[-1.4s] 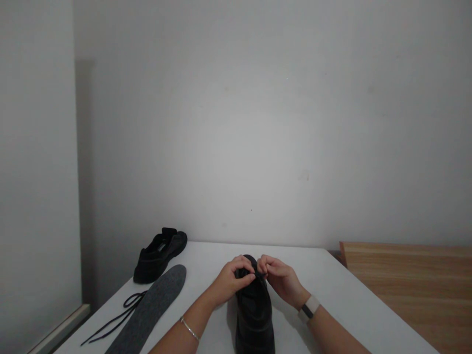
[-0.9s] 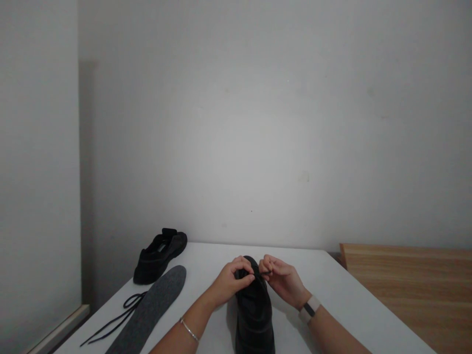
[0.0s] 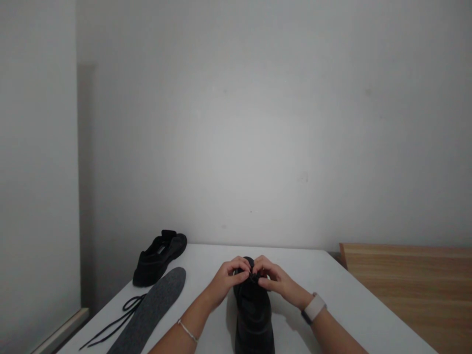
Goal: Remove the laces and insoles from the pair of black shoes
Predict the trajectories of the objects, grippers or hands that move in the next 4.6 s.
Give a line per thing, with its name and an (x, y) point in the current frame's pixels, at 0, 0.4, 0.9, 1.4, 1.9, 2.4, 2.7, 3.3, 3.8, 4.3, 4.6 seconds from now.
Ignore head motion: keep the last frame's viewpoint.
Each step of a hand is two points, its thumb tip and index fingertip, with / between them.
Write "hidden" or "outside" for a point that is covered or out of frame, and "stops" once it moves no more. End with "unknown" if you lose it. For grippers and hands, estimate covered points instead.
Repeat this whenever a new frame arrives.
left hand: (250, 274)/(250, 278) (245, 268)/(247, 277) (224, 245)/(233, 267) (244, 276)/(241, 276) (243, 267)/(240, 271) (240, 263)/(238, 265) (239, 260)/(237, 261) (228, 259)/(229, 274) (243, 271)/(240, 273) (242, 266)/(237, 269) (241, 270)/(238, 270)
right hand: (259, 281)/(254, 277) (263, 282)/(266, 281) (274, 250)/(273, 265) (259, 278)/(261, 277) (261, 268)/(262, 271) (262, 264)/(263, 269) (263, 262)/(264, 266) (281, 249)/(272, 254) (260, 274)/(262, 276) (260, 264)/(263, 270) (261, 270)/(262, 272)

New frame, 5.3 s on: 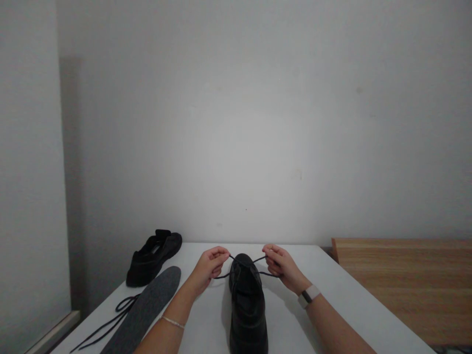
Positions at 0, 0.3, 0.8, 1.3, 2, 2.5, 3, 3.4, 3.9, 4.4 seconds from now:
left hand: (230, 255)/(229, 256) (224, 250)/(225, 256) (235, 266)/(233, 267) (237, 263)/(233, 266) (235, 261)/(231, 262) (236, 265)/(232, 269) (227, 253)/(227, 258) (232, 259)/(230, 262) (229, 257)/(227, 254) (220, 247)/(225, 251)
right hand: (266, 249)/(265, 253) (277, 243)/(270, 245) (256, 266)/(257, 268) (255, 263)/(258, 267) (258, 260)/(260, 263) (257, 262)/(258, 262) (267, 249)/(266, 257) (259, 263)/(263, 268) (265, 257)/(266, 259) (272, 249)/(266, 259)

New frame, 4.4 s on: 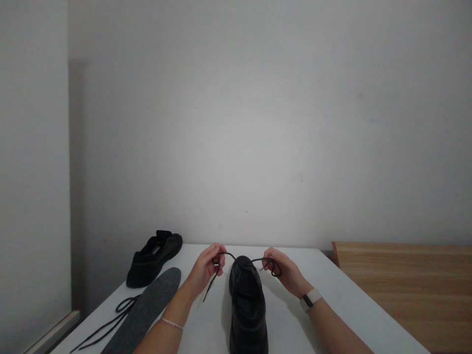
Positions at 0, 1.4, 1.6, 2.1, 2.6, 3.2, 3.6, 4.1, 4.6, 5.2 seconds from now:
black shoelace: (248, 262) (245, 261) (246, 257) (244, 248) (245, 256) (242, 267) (243, 244) (234, 242) (242, 245) (243, 238)
left hand: (221, 249)/(225, 254) (238, 263)/(236, 265) (236, 260)/(234, 262) (221, 249)/(220, 249) (223, 248)/(222, 261) (228, 254)/(223, 265) (215, 243)/(214, 249) (238, 233)/(238, 241) (241, 227)/(242, 236) (242, 215)/(240, 227)
right hand: (272, 252)/(267, 262) (256, 262)/(256, 266) (259, 257)/(260, 263) (271, 248)/(273, 247) (270, 247)/(267, 258) (259, 265)/(262, 270) (275, 249)/(276, 250) (231, 246)/(226, 243) (254, 251)/(248, 243) (252, 258)/(250, 258)

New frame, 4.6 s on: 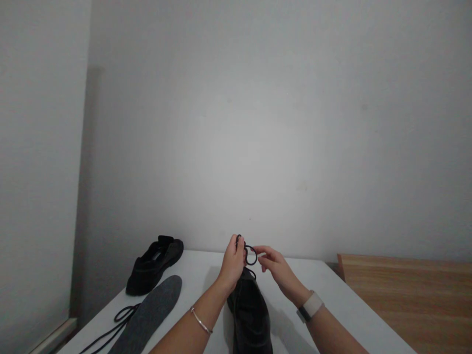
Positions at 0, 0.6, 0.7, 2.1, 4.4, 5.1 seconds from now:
black shoelace: (246, 256) (247, 249) (226, 247) (171, 308) stops
left hand: (245, 237)/(245, 245) (246, 225)/(244, 237) (226, 220)/(227, 234) (248, 304)/(254, 286) (241, 264)/(237, 277) (241, 265)/(236, 278)
right hand: (258, 262)/(251, 254) (256, 270)/(254, 269) (252, 274)/(249, 273) (268, 291)/(260, 281) unknown

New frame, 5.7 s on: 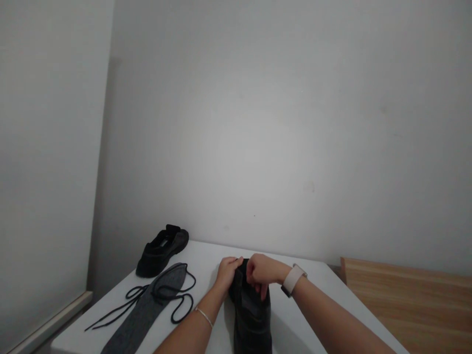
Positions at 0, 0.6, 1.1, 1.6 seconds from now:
right hand: (252, 286)/(249, 292) (255, 290)/(251, 291) (257, 247)/(255, 243) (188, 265)/(181, 263)

